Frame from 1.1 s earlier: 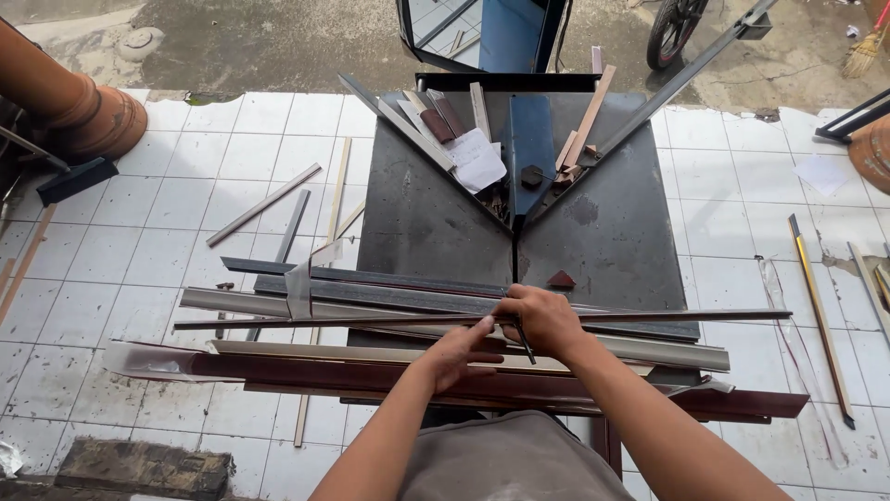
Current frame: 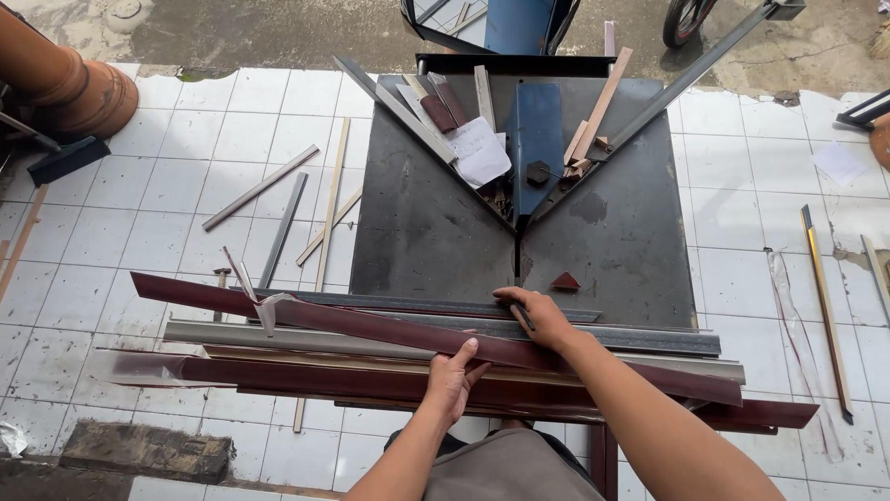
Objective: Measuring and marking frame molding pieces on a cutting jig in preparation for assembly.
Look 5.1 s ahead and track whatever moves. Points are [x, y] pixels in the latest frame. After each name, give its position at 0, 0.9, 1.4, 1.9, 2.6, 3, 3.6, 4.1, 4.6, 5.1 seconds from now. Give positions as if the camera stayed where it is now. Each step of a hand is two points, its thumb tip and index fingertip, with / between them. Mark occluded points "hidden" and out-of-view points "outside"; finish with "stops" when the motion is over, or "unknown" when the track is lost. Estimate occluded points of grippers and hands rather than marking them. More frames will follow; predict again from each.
maroon molding with loose plastic film: [438, 338] [463, 363] [498, 154] [567, 147] [684, 152] [682, 161] [655, 146] [650, 146] [634, 175] [634, 175]
narrow dark gray molding: [424, 305] [424, 305] [424, 305] [424, 305] [424, 305] [424, 305] [424, 305] [424, 305] [447, 305] [440, 302]
left hand: [475, 342]/[477, 336] [466, 355]/[472, 355] [535, 240]/[520, 213] [498, 347]/[495, 326] [512, 284]/[499, 279] [521, 286]/[512, 272] [482, 291]/[478, 281] [471, 294]/[465, 282] [439, 336]/[442, 293] [429, 334]/[434, 301]
right hand: [515, 306]/[499, 295] [505, 343]/[520, 335] [508, 184]/[512, 197] [553, 181]/[537, 202] [622, 187]/[611, 199] [592, 213]/[618, 214] [580, 199]/[617, 192] [569, 234]/[586, 220] [550, 339]/[526, 300] [555, 342]/[546, 312]

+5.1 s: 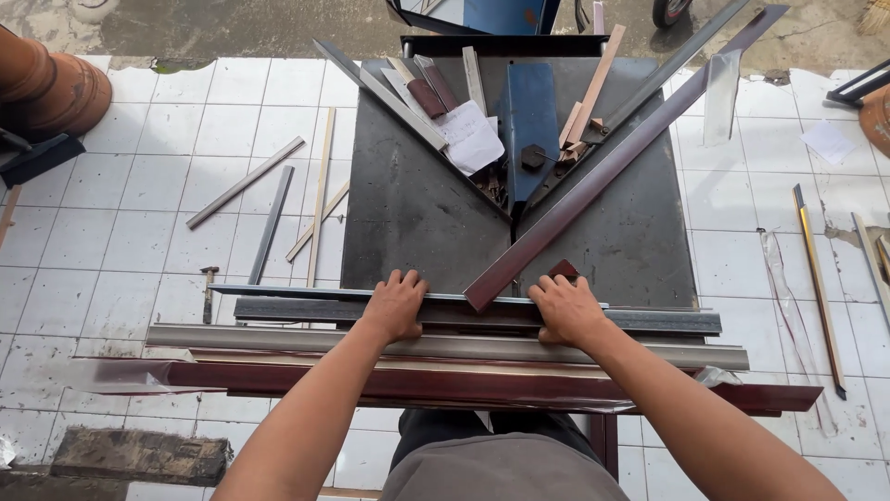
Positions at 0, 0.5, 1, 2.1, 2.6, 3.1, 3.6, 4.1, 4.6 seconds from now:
maroon molding with loose plastic film: [623, 157] [623, 157] [623, 157] [623, 157] [636, 129] [663, 112] [644, 120] [626, 120] [628, 115]
narrow dark gray molding: [428, 296] [436, 312] [439, 309] [460, 356] stops
wide dark gray molding: [476, 316] [478, 323] [457, 316] [485, 362] stops
left hand: [418, 329]/[422, 295] [413, 333]/[428, 299] [401, 332]/[414, 306] [463, 343]/[457, 314] [483, 294]/[469, 274] [508, 286]/[497, 277] [488, 285]/[480, 282] [455, 289]/[452, 288] [496, 251]/[491, 247]
right hand: [549, 333]/[539, 302] [540, 322]/[540, 292] [549, 337]/[532, 307] [557, 332]/[559, 316] [563, 227]/[572, 210] [581, 190]/[607, 167] [553, 201]/[595, 174] [556, 202]/[578, 185] [606, 160]/[623, 146]

